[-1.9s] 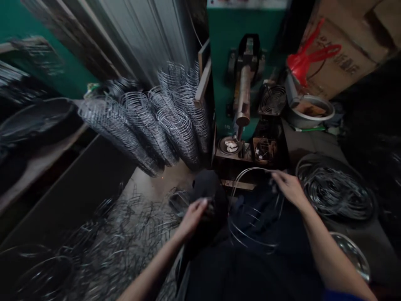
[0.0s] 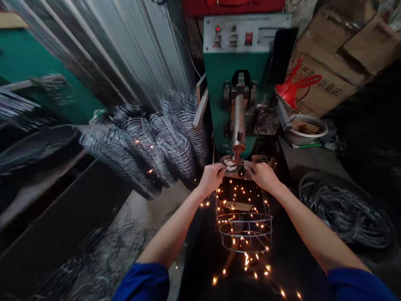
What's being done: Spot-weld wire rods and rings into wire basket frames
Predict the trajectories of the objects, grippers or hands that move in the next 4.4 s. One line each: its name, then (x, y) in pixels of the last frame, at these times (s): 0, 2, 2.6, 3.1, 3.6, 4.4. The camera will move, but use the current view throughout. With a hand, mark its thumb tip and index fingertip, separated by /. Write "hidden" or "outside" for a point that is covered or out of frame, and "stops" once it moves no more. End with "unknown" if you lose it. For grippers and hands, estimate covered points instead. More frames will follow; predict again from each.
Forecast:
wire basket frame: (244, 213) (222, 193) (221, 188) (218, 182) (216, 177) (215, 171)
thin wire ring: hidden (341, 220) (238, 180) (232, 173) (230, 169) (234, 167)
left hand: (225, 170)/(228, 173) (230, 214)/(220, 209) (228, 209)/(220, 205) (226, 203)/(217, 198) (224, 198)/(214, 195) (221, 188)/(211, 185)
right hand: (246, 168)/(244, 166) (318, 207)/(314, 200) (246, 182)/(240, 181) (243, 176)/(235, 175) (241, 171)/(233, 171) (244, 164)/(241, 164)

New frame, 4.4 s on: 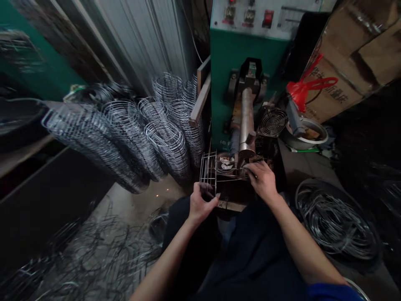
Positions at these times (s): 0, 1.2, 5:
wire basket frame: (213, 173) (224, 265) (200, 210)
thin wire ring: (235, 171) (257, 265) hidden
left hand: (218, 194)/(208, 189) (178, 251)/(201, 245) (205, 235)/(190, 231)
right hand: (247, 169)/(243, 169) (235, 247)/(230, 244) unknown

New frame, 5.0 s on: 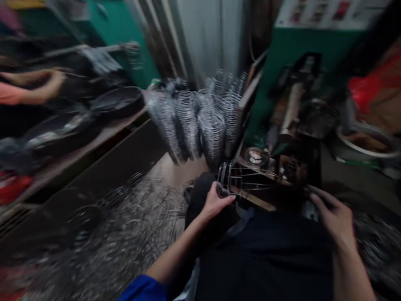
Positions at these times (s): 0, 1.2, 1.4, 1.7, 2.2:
wire basket frame: (234, 180) (252, 165) (252, 161) stops
left hand: (236, 198)/(224, 192) (252, 184)/(241, 176) (252, 181)/(241, 173) (252, 177)/(240, 170) (252, 176)/(240, 168)

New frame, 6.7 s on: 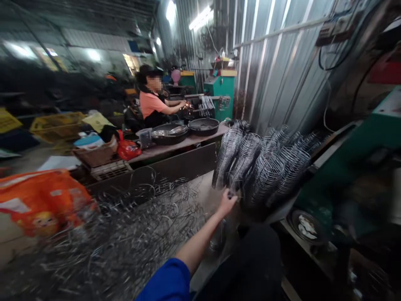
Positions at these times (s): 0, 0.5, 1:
wire basket frame: (232, 194) (314, 258) (312, 246)
left hand: (237, 197)/(234, 197) (314, 261)/(301, 257) (308, 250)/(301, 247)

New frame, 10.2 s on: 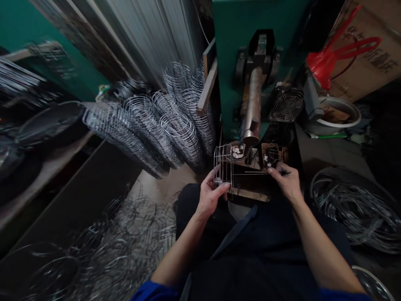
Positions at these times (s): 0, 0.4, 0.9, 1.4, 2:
wire basket frame: (224, 167) (233, 167) (233, 164) (234, 160) (235, 156)
thin wire ring: (251, 173) (252, 171) (251, 166) (252, 161) (252, 158)
left hand: (229, 184)/(220, 166) (239, 182)/(228, 166) (240, 175)/(228, 162) (241, 168)/(231, 156) (241, 164)/(231, 153)
right hand: (268, 168)/(282, 178) (265, 166)/(279, 175) (263, 162)/(276, 171) (264, 156)/(276, 165) (264, 153)/(276, 162)

